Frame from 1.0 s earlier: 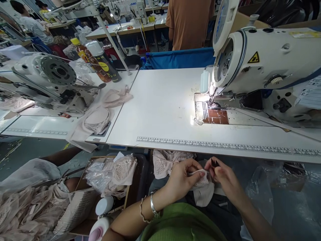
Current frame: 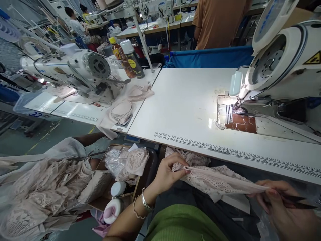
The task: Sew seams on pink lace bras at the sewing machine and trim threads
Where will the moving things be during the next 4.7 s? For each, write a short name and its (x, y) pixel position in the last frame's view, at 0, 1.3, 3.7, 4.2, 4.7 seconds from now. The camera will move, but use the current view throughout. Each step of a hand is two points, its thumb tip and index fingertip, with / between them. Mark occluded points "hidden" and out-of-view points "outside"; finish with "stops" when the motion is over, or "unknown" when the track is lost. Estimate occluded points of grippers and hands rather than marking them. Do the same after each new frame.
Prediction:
pink lace bra: (221, 182) (215, 179) (181, 165) stops
pink lace bra: (125, 106) (125, 106) (132, 92) (192, 151) (195, 147)
black thread snips: (296, 202) (239, 196) hidden hidden hidden
left hand: (191, 169)/(187, 169) (205, 177)/(201, 175) (125, 91)/(127, 97) unknown
right hand: (265, 185)/(264, 191) (230, 182)/(226, 180) unknown

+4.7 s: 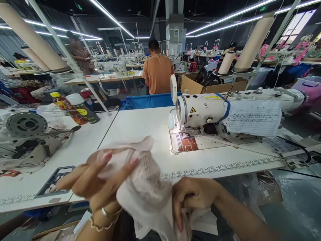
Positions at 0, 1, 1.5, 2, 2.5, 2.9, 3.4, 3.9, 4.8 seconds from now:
pink lace bra: (148, 187) (172, 175) (170, 169) (172, 173) (163, 176) (167, 176) (165, 176) (161, 176) (160, 196)
black thread snips: hidden (179, 167) (172, 168) (178, 173) (176, 177) (181, 175) (178, 176) (170, 174) (165, 207)
left hand: (129, 153)/(129, 143) (170, 170)/(160, 182) (171, 173)/(167, 189) (160, 152)/(161, 163) (155, 156)/(154, 172) stops
right hand: (178, 202)/(186, 227) (169, 165)/(178, 174) (170, 168)/(173, 171) (167, 172)/(178, 180) (165, 175)/(174, 184) (171, 174)/(182, 182) (167, 175)/(181, 182) (160, 174)/(172, 181) (153, 203)/(167, 216)

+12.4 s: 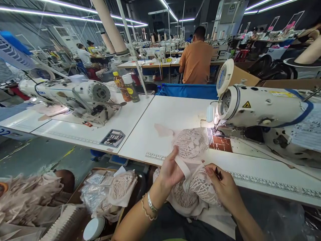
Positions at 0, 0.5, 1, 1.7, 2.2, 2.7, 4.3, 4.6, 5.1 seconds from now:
pink lace bra: (195, 163) (197, 156) (227, 156) (219, 158) (218, 156) (219, 158) (213, 150) (216, 150) (217, 150)
black thread snips: (218, 174) (218, 167) (240, 146) (221, 143) (216, 144) (216, 145) (222, 156) (228, 151) (224, 150)
left hand: (178, 143)/(193, 146) (175, 121)/(174, 116) (220, 161)/(225, 150) (216, 153)/(213, 142) (217, 153)/(214, 141) (216, 151)/(214, 136) unknown
right hand: (205, 167)/(204, 178) (214, 165)/(212, 168) (242, 143)/(242, 149) (221, 141)/(221, 144) (223, 142)/(215, 134) (225, 146)/(214, 136) (222, 150)/(224, 157) (230, 149)/(221, 143) (229, 148)/(214, 138)

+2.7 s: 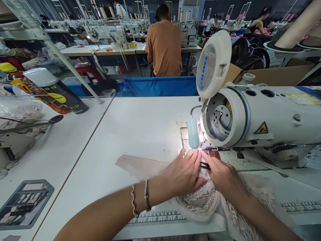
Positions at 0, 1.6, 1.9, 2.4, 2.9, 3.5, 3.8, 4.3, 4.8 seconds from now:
pink lace bra: (213, 191) (203, 178) (207, 176) (208, 175) (207, 173) (206, 171) (207, 172) (206, 169) (204, 165)
black thread snips: (205, 166) (216, 188) (222, 174) (215, 170) (215, 168) (215, 164) (222, 171) (217, 168) (213, 162)
right hand: (216, 166)/(201, 152) (215, 180)/(218, 186) (222, 169)/(211, 162) (221, 166)/(201, 153) (218, 163)/(200, 155) (214, 160)/(202, 154) (225, 171)/(215, 164) (226, 167)/(203, 155) (221, 161)/(204, 152)

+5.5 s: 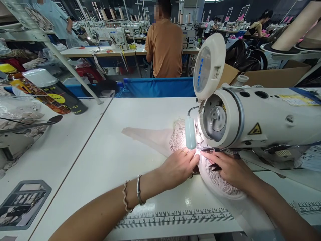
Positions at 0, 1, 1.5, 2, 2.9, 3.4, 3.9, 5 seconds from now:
pink lace bra: (201, 162) (200, 161) (201, 160) (202, 160) (199, 167) (197, 167) (196, 165) (189, 158)
black thread snips: (215, 167) (214, 158) hidden hidden (213, 166) (211, 165) (209, 166) (215, 172)
left hand: (189, 160)/(195, 159) (183, 150)/(188, 153) unknown
right hand: (222, 165)/(199, 152) (205, 159)/(206, 156) unknown

